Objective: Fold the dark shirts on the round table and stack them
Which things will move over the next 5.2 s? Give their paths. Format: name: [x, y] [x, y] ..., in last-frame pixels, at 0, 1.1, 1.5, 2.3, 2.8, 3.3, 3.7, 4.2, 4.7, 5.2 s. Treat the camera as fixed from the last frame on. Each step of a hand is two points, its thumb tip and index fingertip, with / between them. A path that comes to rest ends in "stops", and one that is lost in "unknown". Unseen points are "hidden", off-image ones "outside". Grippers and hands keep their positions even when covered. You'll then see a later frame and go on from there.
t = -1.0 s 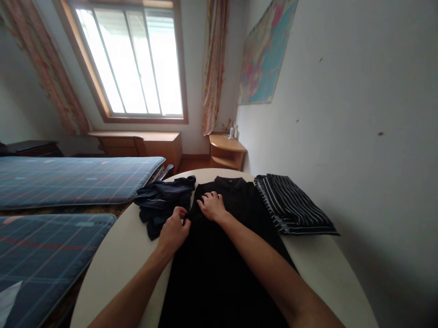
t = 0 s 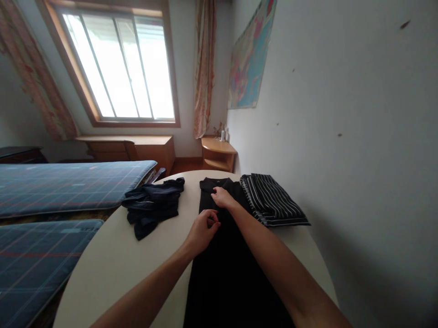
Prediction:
black shirt: [226, 241] [223, 241] [220, 245] [220, 245] [220, 244] [221, 244] [221, 242] [220, 246] stops
left hand: [217, 224]/[217, 223] [213, 242]/[213, 220] [199, 262]/[206, 244] [210, 318]/[222, 277] outside outside outside/[240, 271] [221, 287]/[237, 287] [218, 284]/[230, 284] [234, 305]/[238, 308]
right hand: [212, 195]/[212, 189] [220, 213]/[217, 205] [220, 218]/[215, 213] [221, 216]/[217, 209] [222, 215]/[217, 206] [222, 214]/[218, 206] [224, 214]/[223, 206] [225, 216]/[220, 212] [223, 213]/[220, 211] [222, 212]/[220, 211]

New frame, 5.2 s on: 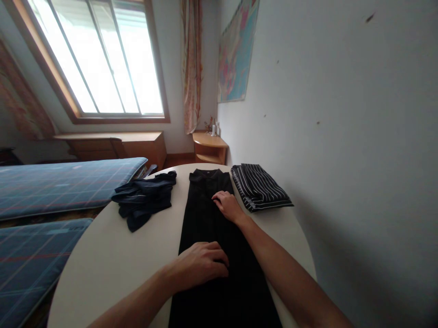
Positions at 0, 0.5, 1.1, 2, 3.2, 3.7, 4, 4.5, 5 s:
black shirt: [212, 231] [212, 231] [212, 229] [211, 229] [211, 228] [210, 217] stops
left hand: [226, 277]/[230, 280] [221, 305]/[230, 303] [215, 293]/[223, 288] [226, 309]/[226, 306] [207, 232]/[211, 213] [205, 235]/[211, 212] stops
right hand: [215, 201]/[212, 200] [215, 201]/[212, 200] [212, 197]/[209, 197] [214, 198]/[210, 198] [201, 182]/[205, 182] [189, 177]/[193, 178] [194, 173]/[196, 173] [199, 181]/[197, 175] [189, 182]/[190, 180]

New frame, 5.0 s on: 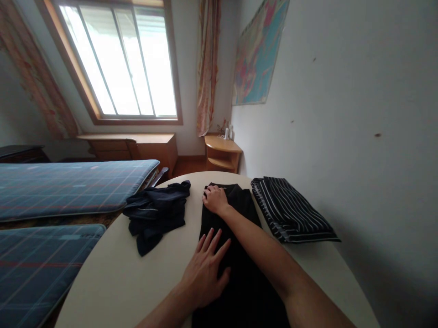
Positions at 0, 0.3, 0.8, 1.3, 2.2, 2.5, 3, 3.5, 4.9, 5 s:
black shirt: [232, 246] [233, 251] [233, 251] [233, 251] [233, 251] [233, 251] [233, 251] [237, 267] [235, 261] [234, 261]
left hand: [224, 271]/[232, 240] [223, 271]/[232, 239] [226, 268]/[232, 240] [227, 264]/[231, 239] [224, 221]/[225, 209] [229, 254]/[227, 232] outside/[240, 294] outside outside/[221, 311] outside/[216, 315]
right hand: [204, 196]/[205, 192] [200, 198]/[204, 189] [225, 212]/[235, 200] [233, 205]/[237, 198] [230, 219]/[231, 208] [232, 235]/[231, 221] [243, 317]/[235, 278] outside outside outside

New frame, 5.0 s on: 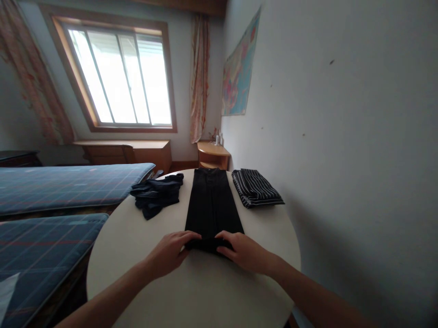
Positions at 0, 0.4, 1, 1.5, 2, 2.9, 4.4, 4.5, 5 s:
black shirt: [213, 211] [212, 213] [210, 212] [209, 211] [209, 243] [209, 227] [209, 228] [209, 228] [209, 235]
left hand: [187, 248]/[200, 239] [186, 249]/[195, 243] [188, 208]/[193, 205] [189, 218]/[197, 211] [180, 258]/[191, 246] [193, 205]/[196, 202] [188, 183]/[190, 180] [188, 183]/[190, 179] [188, 195]/[189, 191]
right hand: [220, 251]/[215, 243] [248, 267]/[234, 260] [233, 207]/[227, 204] [227, 215]/[224, 211] [228, 254]/[226, 241] [221, 203]/[220, 203] [223, 182]/[220, 181] [222, 181]/[219, 180] [221, 194]/[219, 191]

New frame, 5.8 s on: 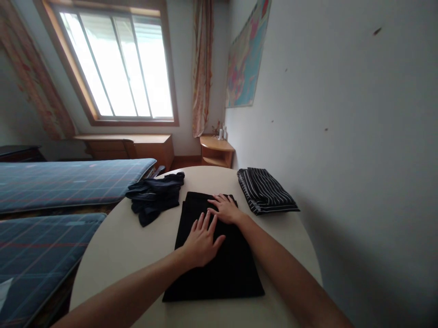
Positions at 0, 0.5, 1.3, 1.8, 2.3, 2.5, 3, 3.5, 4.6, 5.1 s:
black shirt: [213, 241] [208, 253] [210, 244] stops
left hand: [221, 234]/[216, 214] [205, 246]/[220, 233] [212, 244]/[210, 222] [217, 279]/[225, 246] [211, 228]/[203, 212] [212, 233]/[207, 214] [218, 255]/[218, 226] unknown
right hand: [208, 209]/[208, 201] [222, 225]/[233, 219] [215, 222]/[217, 210] [221, 218]/[226, 206] [222, 218]/[230, 205] [227, 217]/[236, 205] [245, 220]/[252, 220] [247, 220]/[255, 222] [249, 213]/[243, 206] [246, 208]/[240, 200]

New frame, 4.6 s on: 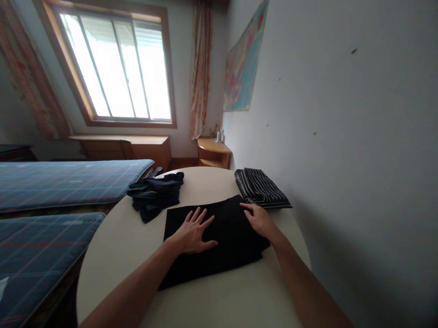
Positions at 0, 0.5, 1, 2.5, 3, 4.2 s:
black shirt: [215, 237] [213, 239] [198, 240] [188, 242] [220, 234] [229, 229]
left hand: [218, 247]/[214, 217] [211, 236]/[211, 222] [181, 205]/[181, 210] [183, 210]/[183, 203] [204, 220]/[206, 208] [211, 225]/[207, 209]
right hand: [246, 210]/[240, 204] [244, 204]/[238, 198] [205, 197]/[200, 192] [164, 272]/[169, 237] [205, 256]/[202, 228] [233, 207]/[235, 198]

